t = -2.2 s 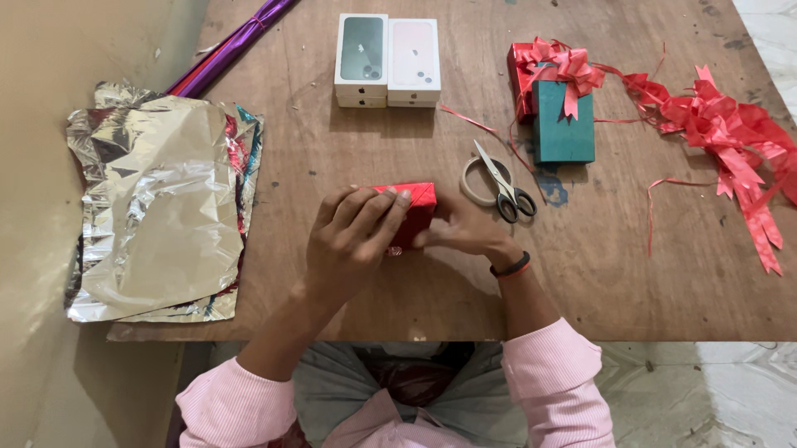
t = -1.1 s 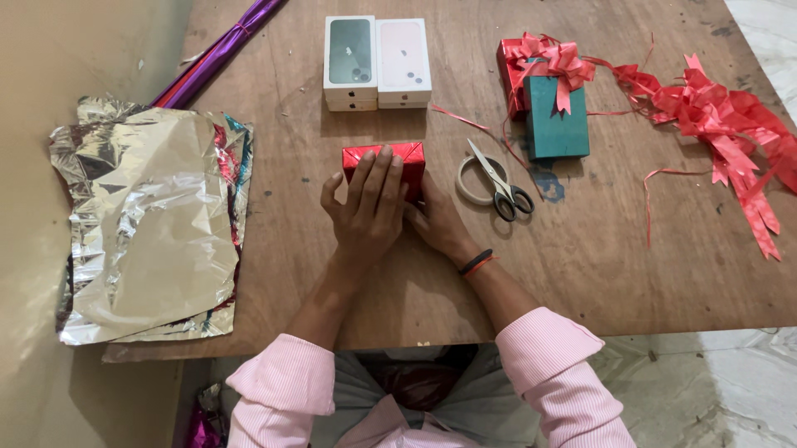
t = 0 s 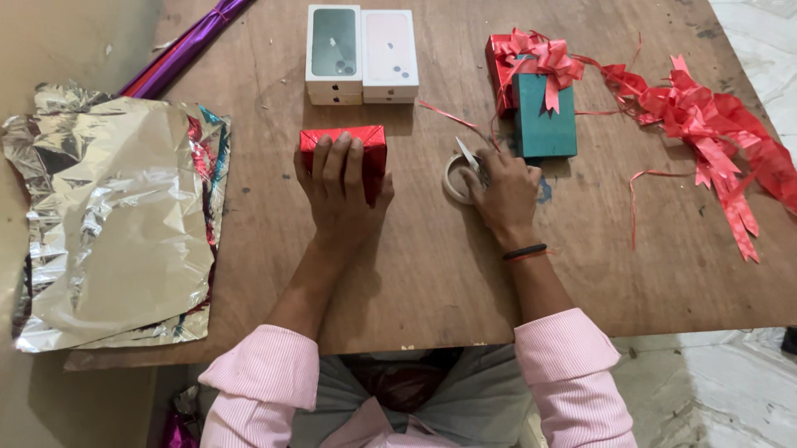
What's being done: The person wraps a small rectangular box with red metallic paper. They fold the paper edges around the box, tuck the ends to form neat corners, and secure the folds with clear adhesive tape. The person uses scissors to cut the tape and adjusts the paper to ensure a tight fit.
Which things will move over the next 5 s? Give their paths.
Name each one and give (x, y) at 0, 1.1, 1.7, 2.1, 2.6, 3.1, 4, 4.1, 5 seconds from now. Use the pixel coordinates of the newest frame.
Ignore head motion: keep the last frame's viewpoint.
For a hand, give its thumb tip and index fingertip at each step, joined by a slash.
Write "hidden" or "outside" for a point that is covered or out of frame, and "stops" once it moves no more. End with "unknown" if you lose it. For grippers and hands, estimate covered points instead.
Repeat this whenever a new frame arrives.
clear tape roll: (464, 179) (453, 160) (427, 169) (445, 172) (436, 173) (436, 169) (422, 180) (419, 189) (399, 215)
black-handled scissors: (474, 164) (445, 208) (432, 228) (451, 219) (471, 209) (467, 211) (469, 213) (470, 213) (463, 204)
left hand: (386, 168)/(357, 142) (366, 175)/(366, 172) (368, 175)/(366, 165) (377, 177)/(365, 165) (371, 177)/(364, 163) (370, 176)/(364, 165) (376, 171)/(365, 167) (372, 170)/(365, 168) (402, 195)/(364, 163)
right hand: (464, 174)/(478, 158) (431, 205)/(442, 182) (423, 204)/(426, 196) (436, 190)/(445, 177) (457, 187)/(436, 149) (435, 189)/(434, 150) (449, 188)/(432, 180) (452, 186)/(431, 180) (435, 182)/(434, 186)

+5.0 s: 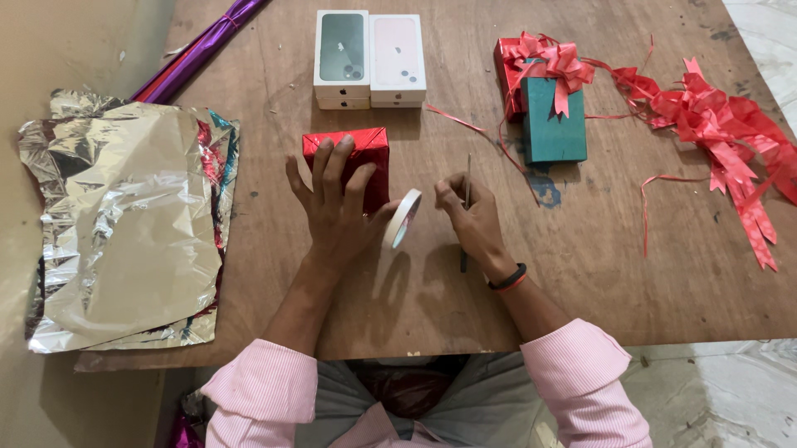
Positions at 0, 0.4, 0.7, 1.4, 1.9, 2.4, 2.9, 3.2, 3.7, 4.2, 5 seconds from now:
clear tape roll: (402, 219) (408, 204) (402, 177) (433, 170) (424, 178) (421, 181) stops
black-handled scissors: (467, 209) (447, 218) (436, 215) (441, 219) (431, 228) (434, 228) (430, 229) (431, 229) (433, 228) (424, 231) (422, 229)
left hand: (406, 200)/(368, 168) (405, 194)/(370, 166) (404, 191)/(372, 168) (390, 181)/(382, 170) (383, 183)/(389, 176) (383, 181)/(386, 180) (383, 180)/(382, 182) (380, 178)/(375, 181) (386, 185)/(387, 182) stops
right hand: (439, 186)/(439, 191) (414, 218)/(422, 204) (409, 212)/(414, 190) (423, 207)/(429, 189) (421, 220)/(418, 199) (419, 221)/(419, 202) (416, 226)/(414, 205) (417, 227)/(416, 204) (419, 222)/(418, 201) (412, 231)/(411, 210) (414, 234)/(416, 208)

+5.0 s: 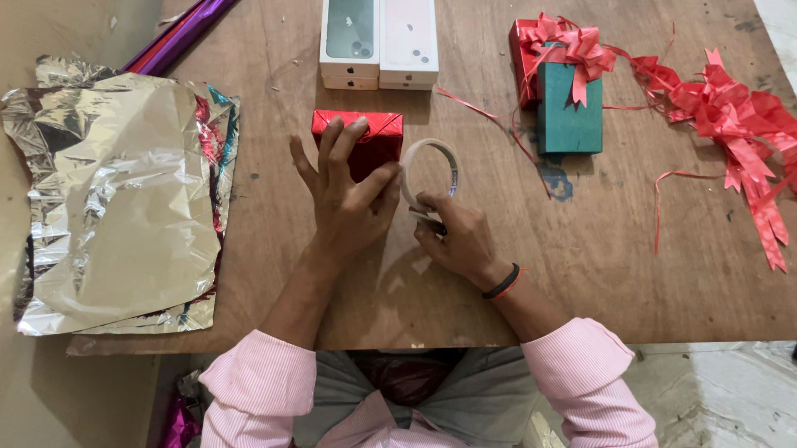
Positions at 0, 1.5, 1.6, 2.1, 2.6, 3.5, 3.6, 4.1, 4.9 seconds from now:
clear tape roll: (428, 173) (399, 196) (400, 193) (408, 202) (406, 202) (406, 205) (407, 206) (411, 204) (413, 191)
black-handled scissors: (430, 219) (411, 239) (415, 231) (432, 197) (447, 168) (455, 260) (452, 256) (445, 256) (508, 187)
left hand: (397, 175)/(394, 171) (392, 165)/(382, 165) (392, 165)/(382, 166) (405, 174)/(382, 164) (405, 173)/(383, 164) (404, 175)/(384, 165) (407, 176)/(385, 166) (406, 177)/(386, 168) (385, 171)/(379, 157)
right hand: (421, 224)/(424, 198) (407, 245)/(401, 229) (425, 219)/(420, 215) (473, 165)/(461, 152) (449, 193)/(458, 158) (499, 268)/(447, 230) (494, 261)/(445, 223) (476, 256)/(438, 221) (486, 210)/(496, 173)

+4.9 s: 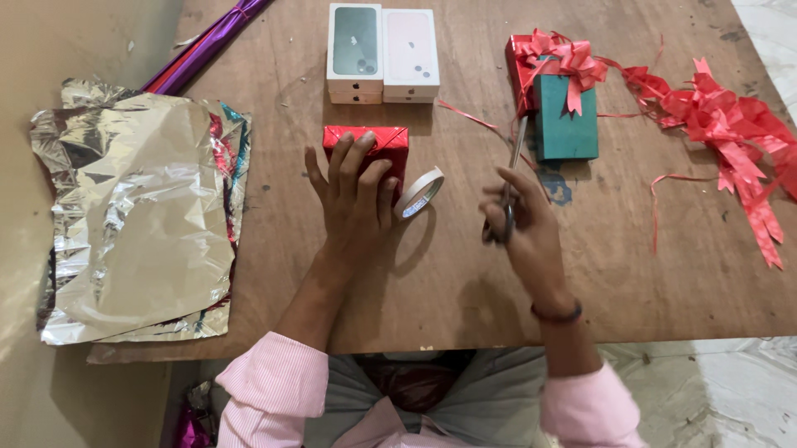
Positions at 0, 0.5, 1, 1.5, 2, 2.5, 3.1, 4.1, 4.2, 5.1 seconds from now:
clear tape roll: (418, 194) (443, 192) (480, 175) stops
black-handled scissors: (509, 189) (472, 160) (515, 141) (505, 162) (489, 181) (493, 183) stops
left hand: (391, 176)/(386, 163) (399, 175)/(386, 162) (406, 180)/(388, 163) (411, 183)/(396, 164) (413, 185)/(395, 164) (424, 205)/(395, 165) (424, 202)/(393, 168) (416, 194)/(387, 180) (404, 185)/(385, 185) (352, 167)/(333, 137)
right hand: (489, 212)/(498, 177) (460, 177)/(453, 160) (497, 164)/(498, 144) (491, 179)/(508, 140) (502, 209)/(485, 176) (505, 193)/(489, 166) (433, 210)/(428, 199) (470, 175)/(477, 172) (467, 170)/(480, 150) (422, 122)/(381, 121)

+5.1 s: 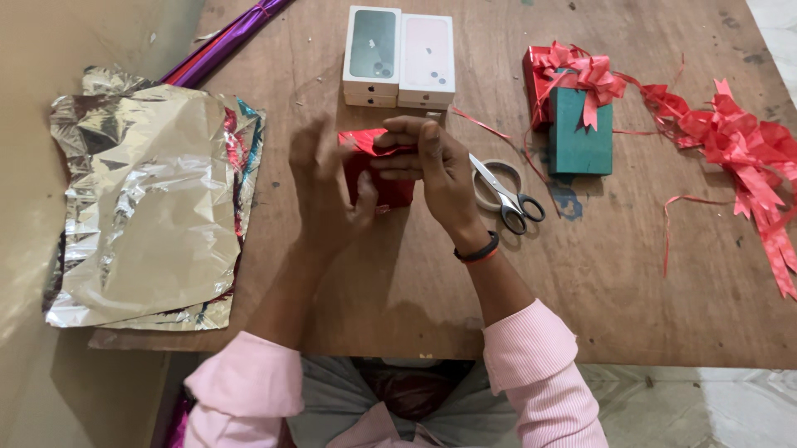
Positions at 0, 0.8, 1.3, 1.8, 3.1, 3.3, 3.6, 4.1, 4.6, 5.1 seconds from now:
left hand: (360, 171)/(343, 140) (360, 182)/(371, 154) (364, 156)/(370, 154) (364, 163)/(367, 153) (370, 164)/(369, 147) stops
right hand: (434, 129)/(392, 125) (442, 138)/(390, 146) (447, 139)/(391, 148) (441, 155)/(391, 148) (394, 169)/(401, 160) (390, 168)/(394, 160) (390, 165)/(389, 152) (395, 173)/(387, 152) (394, 177)/(384, 152) (404, 179)/(392, 155)

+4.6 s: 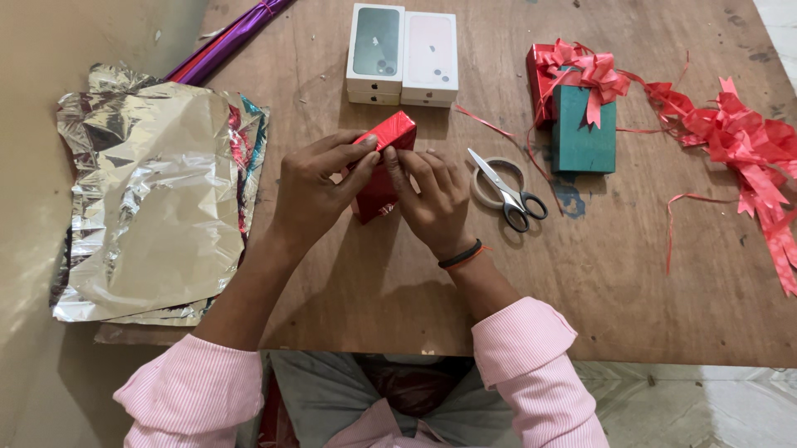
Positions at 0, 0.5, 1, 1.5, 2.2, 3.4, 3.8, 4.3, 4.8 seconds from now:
red foil-wrapped box: (380, 165) (382, 165) (384, 166) (379, 164) (378, 149) (374, 155) (366, 161) (359, 153) (347, 151)
left hand: (372, 156)/(373, 137) (373, 157)/(371, 138) (374, 162)/(373, 138) (366, 170)/(325, 115) (376, 185)/(354, 165) (366, 181)/(329, 128) (344, 179)/(341, 150) (336, 172)/(344, 146) (334, 170)/(327, 141)
right hand: (397, 170)/(387, 145) (407, 173)/(395, 148) (406, 171)/(397, 141) (425, 163)/(422, 125) (379, 192)/(388, 193) (399, 174)/(404, 138) (393, 173)/(410, 138) (384, 181)/(384, 167) (360, 207)/(370, 178)

